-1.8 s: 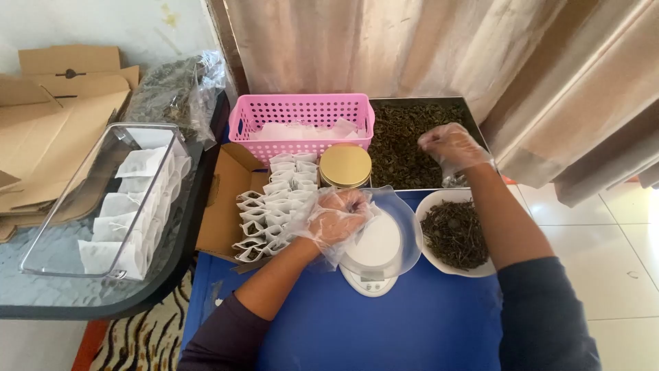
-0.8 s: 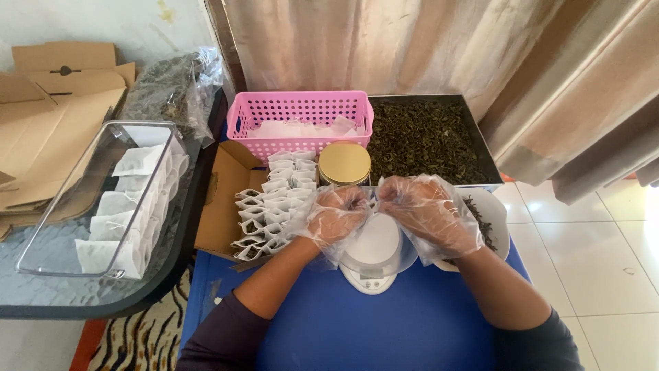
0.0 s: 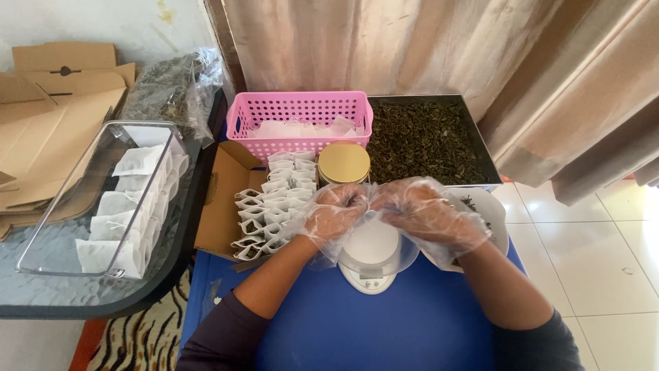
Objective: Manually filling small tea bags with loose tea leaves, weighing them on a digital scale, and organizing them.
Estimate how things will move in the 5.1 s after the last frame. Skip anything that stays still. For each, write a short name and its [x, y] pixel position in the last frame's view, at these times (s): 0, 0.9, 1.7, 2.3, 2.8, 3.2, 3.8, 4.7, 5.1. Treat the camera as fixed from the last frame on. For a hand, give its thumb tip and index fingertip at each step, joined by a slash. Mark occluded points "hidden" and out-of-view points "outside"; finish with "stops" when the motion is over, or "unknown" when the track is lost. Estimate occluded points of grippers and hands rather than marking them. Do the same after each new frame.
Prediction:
left hand: [359, 202]/[363, 201] [366, 212]/[369, 206] [368, 214]/[369, 212] [366, 212]/[366, 212] [369, 212]/[370, 212] [365, 209]/[367, 209] stops
right hand: [399, 212]/[387, 204] [370, 218]/[372, 216] [364, 218]/[370, 215] [416, 155]/[420, 155] [408, 154]/[415, 151] [417, 157]/[418, 159] [385, 202]/[384, 213] [420, 145]/[426, 148] [415, 147]/[418, 145]

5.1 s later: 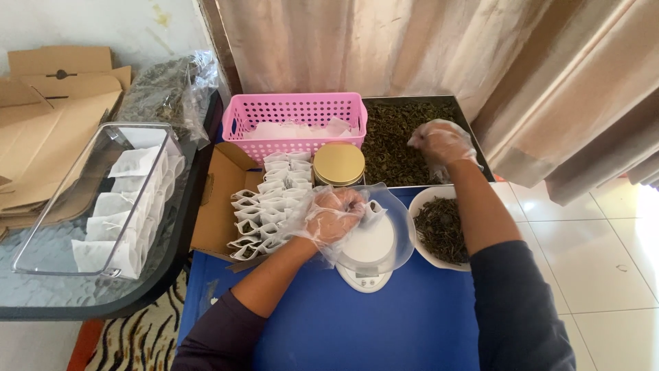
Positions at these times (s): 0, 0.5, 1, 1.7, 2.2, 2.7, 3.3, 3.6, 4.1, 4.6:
right hand: [411, 146]/[414, 145] [394, 177]/[388, 179] [386, 201]/[382, 203] [383, 196]/[379, 195] [447, 133]/[444, 135] [402, 142]/[404, 137] [397, 147]/[400, 146] [400, 142]/[401, 140] [383, 177]/[396, 191] [375, 201]/[384, 207]

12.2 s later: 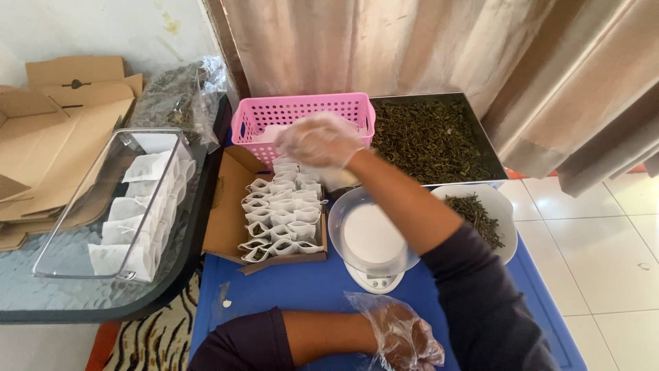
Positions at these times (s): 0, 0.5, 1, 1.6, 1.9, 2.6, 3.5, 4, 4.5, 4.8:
left hand: [422, 367]/[417, 364] [424, 366]/[428, 362] [432, 369]/[433, 361] [430, 367]/[433, 359] [432, 368]/[431, 360] [431, 368]/[428, 361] [429, 348]/[421, 356] [427, 338]/[431, 349] [431, 337]/[423, 345] [426, 349]/[425, 354]
right hand: [300, 137]/[279, 137] [425, 102]/[426, 106] [372, 206]/[375, 167] [456, 172]/[429, 168] [449, 202]/[444, 192] [443, 210]/[414, 202] [341, 135]/[341, 142] [346, 130]/[348, 135] [346, 127]/[347, 133] [336, 107]/[340, 105]

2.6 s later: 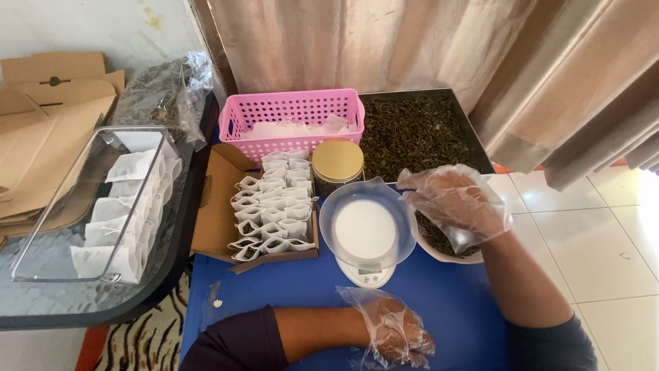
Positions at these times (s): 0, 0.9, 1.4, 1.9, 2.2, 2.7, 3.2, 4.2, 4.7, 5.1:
empty white tea bag: hidden hidden hidden hidden [327, 117] [342, 154] [321, 166] [326, 159] [368, 148] [373, 197]
empty white tea bag: hidden hidden hidden hidden [325, 119] [328, 156] [331, 165] stops
left hand: [423, 361]/[420, 353] [421, 341]/[414, 349] [420, 331]/[423, 342] [423, 330]/[416, 339] [418, 342]/[417, 347] [417, 358]/[412, 361] [421, 360]/[424, 354] [423, 362]/[424, 354] [427, 291]/[444, 291] [379, 214]/[372, 208]
right hand: [432, 205]/[404, 198] [331, 131]/[331, 138] [335, 127]/[338, 131] [335, 123]/[337, 129] [325, 104]/[329, 101] [341, 129]/[343, 144] [335, 156]/[341, 159] [328, 141]/[344, 164] [394, 148]/[387, 134] [414, 189]/[403, 170]

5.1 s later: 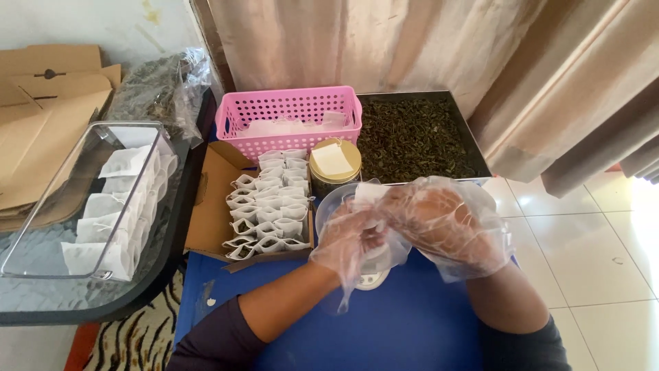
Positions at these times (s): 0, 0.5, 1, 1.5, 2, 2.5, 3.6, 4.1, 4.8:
empty white tea bag: [370, 196] [372, 207] [372, 210] [368, 211] [369, 215] [369, 216] [368, 210] [375, 216] [369, 214]
left hand: [376, 213]/[369, 207] [363, 203]/[361, 196] [360, 200]/[357, 202] [360, 200]/[360, 201] [359, 194]/[357, 190] [362, 195]/[361, 194] [365, 193]/[360, 192] [365, 197]/[366, 192] [356, 193]/[355, 194]
right hand: [412, 188]/[401, 168] [390, 193]/[379, 186] [380, 195]/[376, 192] [378, 197]/[370, 195] [380, 196]/[372, 199] [377, 196]/[371, 199] [379, 190]/[369, 194] [389, 192]/[376, 196] [370, 195]/[360, 194]

